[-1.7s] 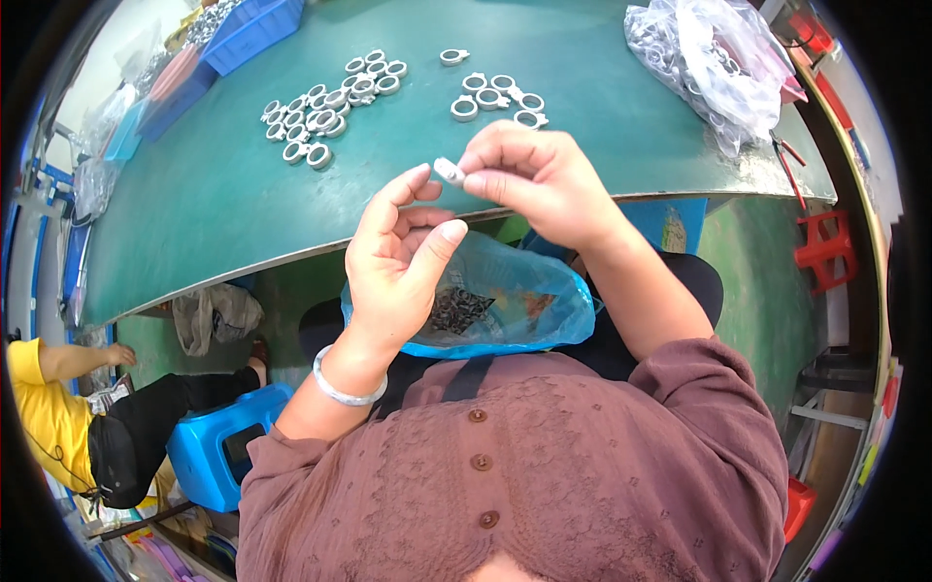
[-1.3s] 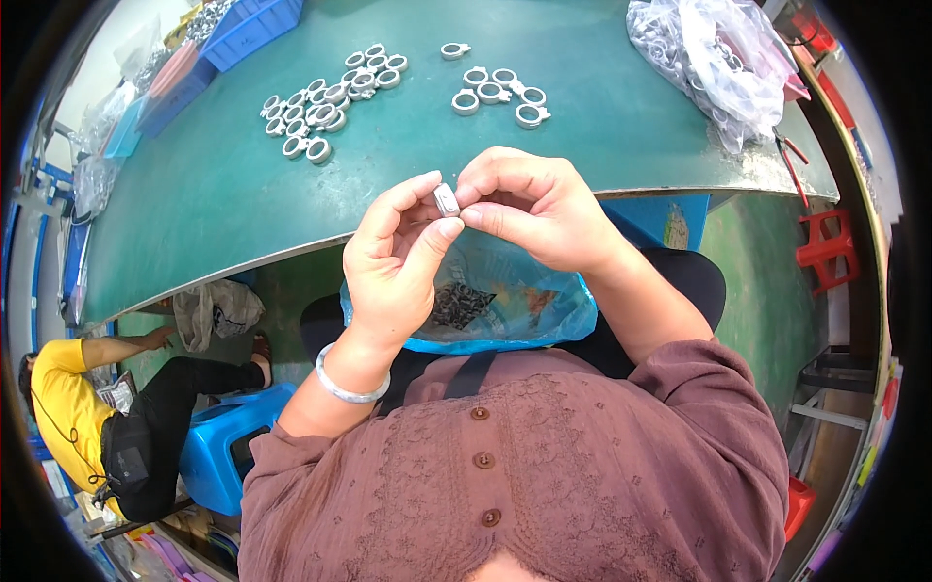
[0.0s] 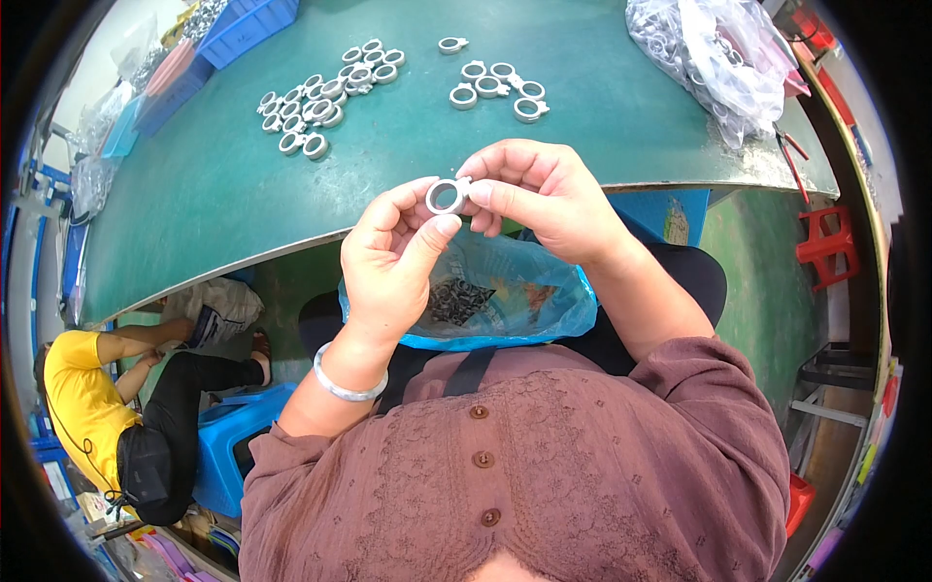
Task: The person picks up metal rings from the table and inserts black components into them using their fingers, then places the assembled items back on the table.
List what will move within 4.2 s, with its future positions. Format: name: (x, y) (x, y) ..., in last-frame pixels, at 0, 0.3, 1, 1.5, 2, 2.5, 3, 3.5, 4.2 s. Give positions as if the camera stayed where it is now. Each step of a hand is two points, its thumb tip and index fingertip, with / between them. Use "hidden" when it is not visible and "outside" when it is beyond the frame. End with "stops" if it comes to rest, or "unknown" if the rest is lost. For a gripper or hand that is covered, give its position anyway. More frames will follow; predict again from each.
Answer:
silver metal ring clamp: (446, 196) (446, 197) (446, 206) (451, 218) hidden hidden hidden hidden hidden
silver metal ring clamp: (527, 108) (527, 108) (527, 108) (527, 108) (528, 108) (460, 183) (450, 212) stops
left hand: (452, 218)/(441, 180) (447, 219)/(440, 183) (448, 223)/(429, 176) (459, 240)/(425, 187) (473, 270)/(471, 238) (429, 197)/(458, 185) (446, 225)/(450, 183) (459, 237)/(446, 186) (460, 236)/(443, 187)
right hand: (478, 188)/(462, 181) (475, 186)/(462, 184) (479, 205)/(462, 189) (476, 208)/(459, 189) (542, 120)/(541, 109) (494, 200)/(478, 191) (479, 213)/(472, 191) (477, 221)/(472, 196) (483, 218)/(469, 199)

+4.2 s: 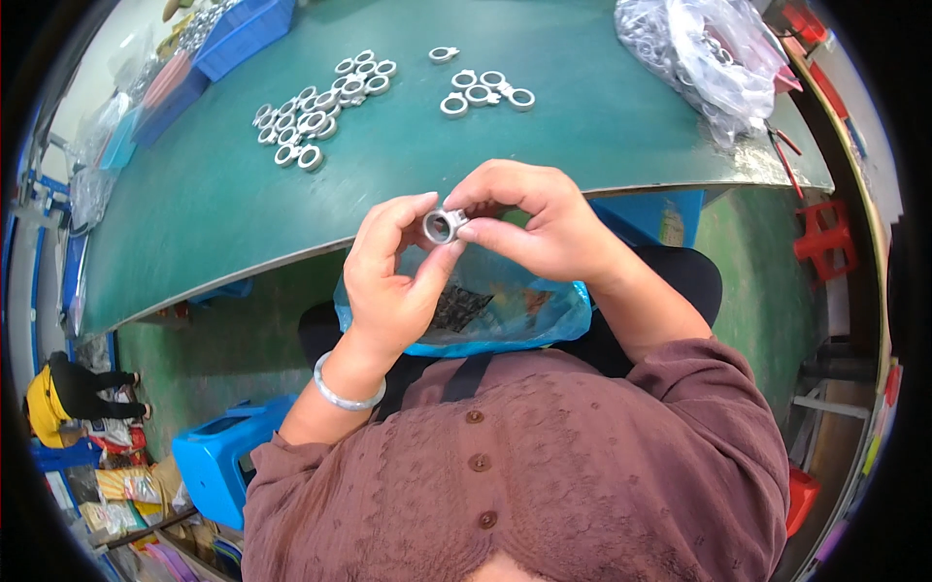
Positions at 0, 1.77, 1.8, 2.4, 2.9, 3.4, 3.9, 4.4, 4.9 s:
silver metal ring clamp: (521, 97) (440, 200) (440, 202) (438, 209) (442, 206) (443, 209) (435, 212) (438, 230) hidden
left hand: (448, 247)/(430, 200) (428, 216)/(431, 186) (425, 215)/(430, 187) (421, 220)/(414, 189) (420, 222)/(425, 195) (419, 224)/(427, 200) (442, 238)/(406, 195) (445, 251)/(429, 216) (457, 256)/(447, 230)
right hand: (469, 229)/(454, 210) (455, 213)/(441, 180) (454, 219)/(438, 187) (463, 215)/(441, 188) (465, 194)/(446, 183) (467, 198)/(448, 186) (467, 222)/(440, 181) (476, 221)/(443, 174) (463, 127)/(456, 119)

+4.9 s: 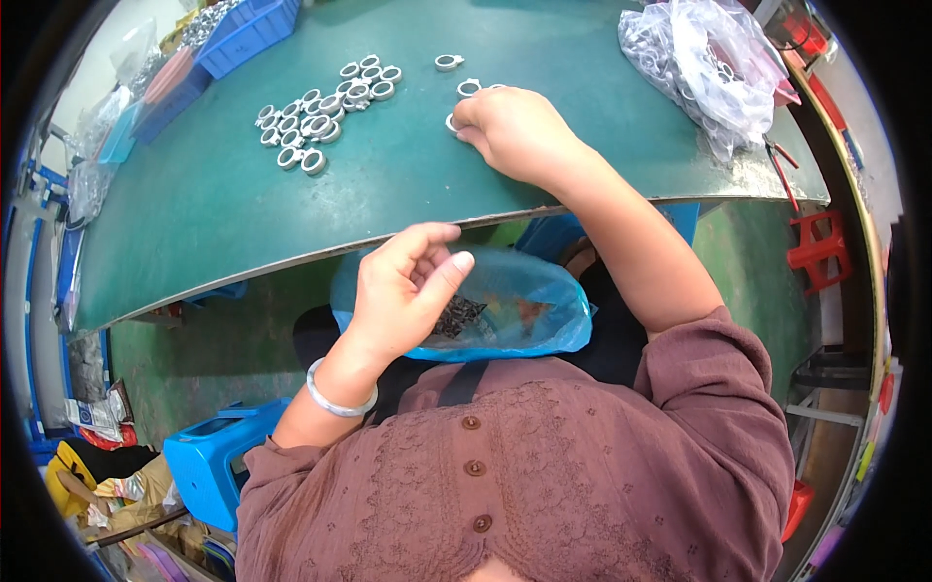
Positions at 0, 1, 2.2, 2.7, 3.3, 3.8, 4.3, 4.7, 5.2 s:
silver metal ring clamp: (457, 124) (435, 218) (441, 234) (443, 241) hidden hidden hidden hidden hidden
silver metal ring clamp: (483, 107) (483, 107) (483, 107) (483, 107) (438, 150) (439, 221) (443, 232) (446, 227) (453, 226)
left hand: (464, 262)/(454, 236) (437, 238)/(432, 212) (452, 258)/(430, 205) (454, 263)/(415, 196) (405, 220)/(425, 201) (441, 237)/(439, 192) (455, 254)/(433, 209) (462, 259)/(434, 204) (449, 256)/(437, 208)
right hand: (473, 133)/(466, 124) (458, 236)/(459, 208) (471, 226)/(458, 208) (498, 167)/(484, 144) (477, 164)/(455, 155) (467, 222)/(462, 202) (470, 228)/(462, 206) (474, 217)/(461, 205) (479, 212)/(462, 201)

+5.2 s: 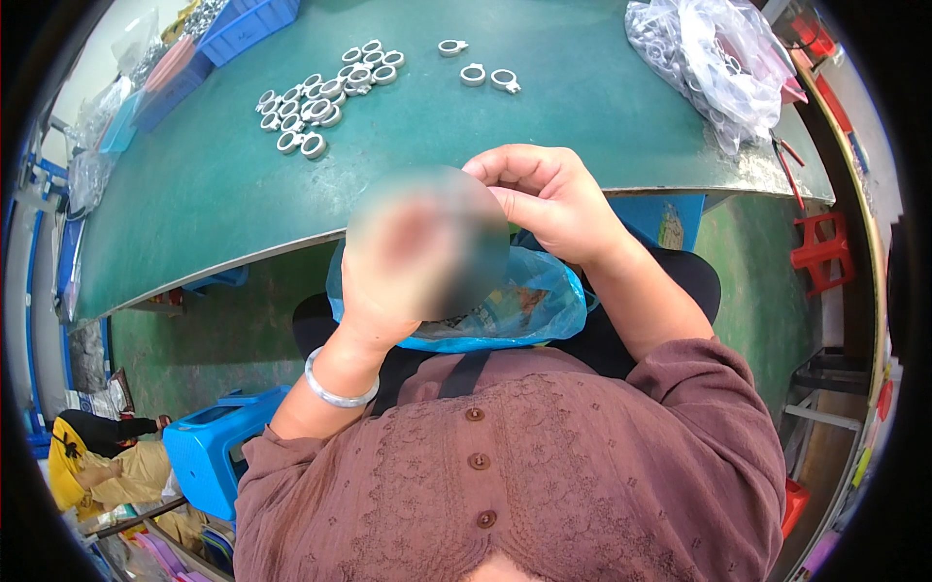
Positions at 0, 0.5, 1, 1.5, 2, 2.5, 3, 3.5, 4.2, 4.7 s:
silver metal ring clamp: (453, 209) (460, 209) (465, 215) (464, 214) (457, 211) (452, 217) (470, 260) hidden hidden hidden
silver metal ring clamp: (502, 79) (502, 79) (502, 79) (502, 79) (502, 79) (502, 79) (502, 79) (505, 89) (439, 199) (444, 201)
left hand: (449, 241)/(437, 191) (464, 233)/(450, 189) (470, 241)/(454, 193) (430, 217)/(443, 187) (455, 227)/(423, 177) (451, 236)/(404, 178) (462, 268)/(464, 227) (458, 247)/(452, 214) (450, 226)/(436, 171) (451, 225)/(444, 173)
right hand: (480, 196)/(463, 184) (476, 190)/(451, 182) (478, 191)/(452, 184) (483, 197)/(460, 183) (485, 197)/(465, 187) (483, 206)/(464, 194) (510, 120)/(501, 100) (512, 98)/(513, 91) (466, 179)/(455, 207) (472, 193)/(453, 206)

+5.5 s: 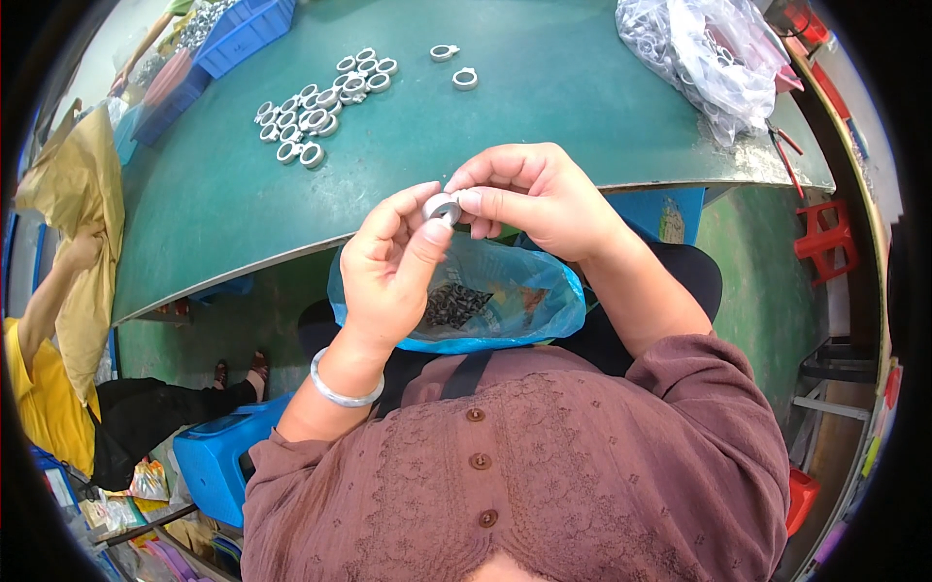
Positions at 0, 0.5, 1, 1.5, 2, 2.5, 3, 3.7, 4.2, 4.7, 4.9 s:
silver metal ring clamp: (441, 210) (442, 216) (444, 217) (442, 211) (444, 213) (444, 214) (439, 216) (433, 212) (449, 264) hidden hidden
silver metal ring clamp: (465, 79) (465, 79) (465, 79) (465, 79) (465, 79) (465, 79) (465, 79) (465, 79) (465, 79) (469, 92) (421, 112)
left hand: (452, 231)/(439, 190) (446, 236)/(405, 169) (446, 235)/(406, 167) (451, 233)/(401, 161) (453, 240)/(403, 166) (451, 239)/(404, 168) (462, 232)/(431, 199) (413, 213)/(434, 188) (450, 271)/(454, 259) (454, 269)/(455, 247) (402, 199)/(418, 178)
right hand: (465, 196)/(453, 195) (471, 206)/(447, 186) (474, 206)/(447, 185) (472, 208)/(457, 187) (467, 216)/(455, 195) (467, 212)/(455, 192) (456, 184)/(435, 173) (454, 184)/(436, 179) (471, 134)/(464, 124) (479, 95)/(474, 91) (458, 125)/(443, 119)

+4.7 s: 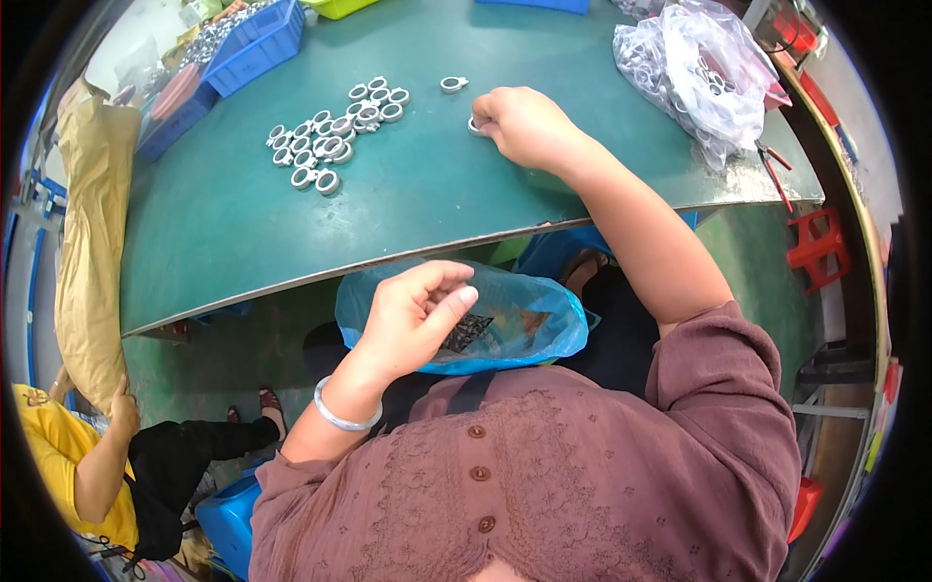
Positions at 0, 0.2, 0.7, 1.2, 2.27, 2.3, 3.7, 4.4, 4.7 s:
silver metal ring clamp: (479, 125) (442, 147) (434, 219) (449, 228) (455, 236) (455, 236) (457, 241) (460, 292) hidden
left hand: (467, 296)/(468, 274) (422, 230)/(435, 209) (417, 226)/(448, 209) (440, 242)/(449, 208) (458, 256)/(438, 219) (459, 256)/(438, 219) (458, 261)/(425, 203) (459, 295)/(453, 263) (365, 210)/(330, 172)
right hand: (487, 128)/(482, 124) (473, 159)/(459, 153) (469, 229)/(459, 220) (470, 238)/(459, 214) (474, 243)/(460, 222) (473, 245)/(460, 223) (481, 240)/(461, 204) (482, 145)/(467, 119) (417, 114)/(416, 71)

